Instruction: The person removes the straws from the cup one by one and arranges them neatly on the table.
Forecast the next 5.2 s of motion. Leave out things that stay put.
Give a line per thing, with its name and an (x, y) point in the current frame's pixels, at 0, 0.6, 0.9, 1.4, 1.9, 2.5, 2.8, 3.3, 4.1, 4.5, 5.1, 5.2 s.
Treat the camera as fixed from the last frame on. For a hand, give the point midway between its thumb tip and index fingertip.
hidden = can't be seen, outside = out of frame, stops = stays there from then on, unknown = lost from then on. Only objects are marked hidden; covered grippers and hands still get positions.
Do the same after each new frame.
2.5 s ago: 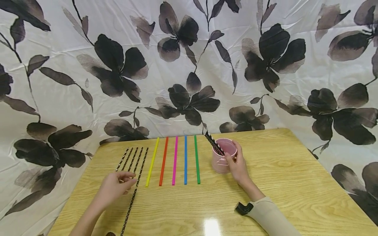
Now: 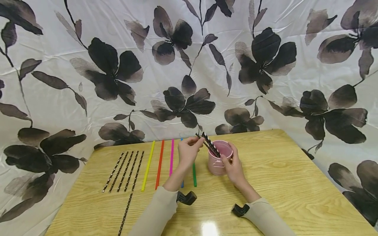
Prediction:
black dotted paper straw: (208, 146) (172, 137) (150, 147) (124, 174) (107, 205) (105, 217) (108, 219) (111, 220) (113, 219) stops
left hand: (197, 138) (161, 120) (141, 126) (122, 150) (112, 174) (112, 190) (114, 194) (117, 197) (119, 199) stops

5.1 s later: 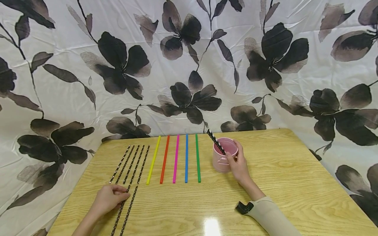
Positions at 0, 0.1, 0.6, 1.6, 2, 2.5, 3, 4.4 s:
black dotted paper straw: hidden hidden hidden hidden hidden hidden (218, 145) (178, 137)
left hand: (126, 191) (126, 191) (125, 191) (125, 178) (154, 154) (194, 142) (206, 137) (167, 119)

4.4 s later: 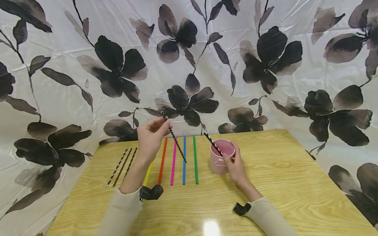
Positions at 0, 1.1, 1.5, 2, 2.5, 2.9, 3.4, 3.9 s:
black dotted paper straw: (175, 138) (114, 186) (106, 201) (109, 207) stops
left hand: (164, 122) (119, 159) (113, 175) (114, 188) (115, 191) stops

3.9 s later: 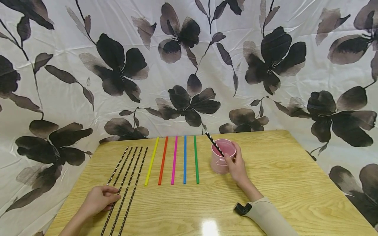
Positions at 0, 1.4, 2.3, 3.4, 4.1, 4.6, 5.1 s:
plain black straw: (214, 145) (214, 145) (214, 145) (215, 148) (207, 140) (178, 131) (145, 156)
left hand: (117, 192) (147, 157) (195, 144) (208, 141) (194, 128) (165, 118) (139, 134)

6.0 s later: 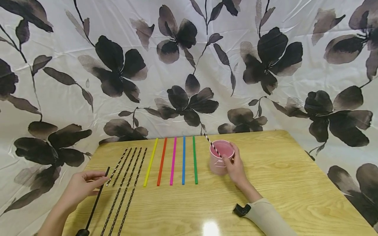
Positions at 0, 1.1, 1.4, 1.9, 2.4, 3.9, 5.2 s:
plain black straw: (97, 200) (96, 213) (98, 214) (99, 213) (101, 213) (97, 227) (97, 227)
left hand: (104, 174) (103, 194) (105, 195) (106, 195) (108, 194) (106, 176) (190, 146)

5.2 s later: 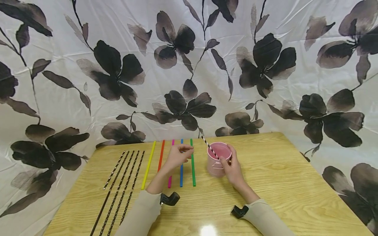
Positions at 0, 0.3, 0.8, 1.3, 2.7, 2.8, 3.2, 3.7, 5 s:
black and white striped straw: (208, 144) (208, 144) (209, 144) (207, 143) (130, 169) (126, 173) (107, 184) (89, 198) (85, 221)
left hand: (188, 148) (195, 143) (201, 141) (195, 132) (128, 148) (125, 151) (111, 159) (93, 171) (94, 203)

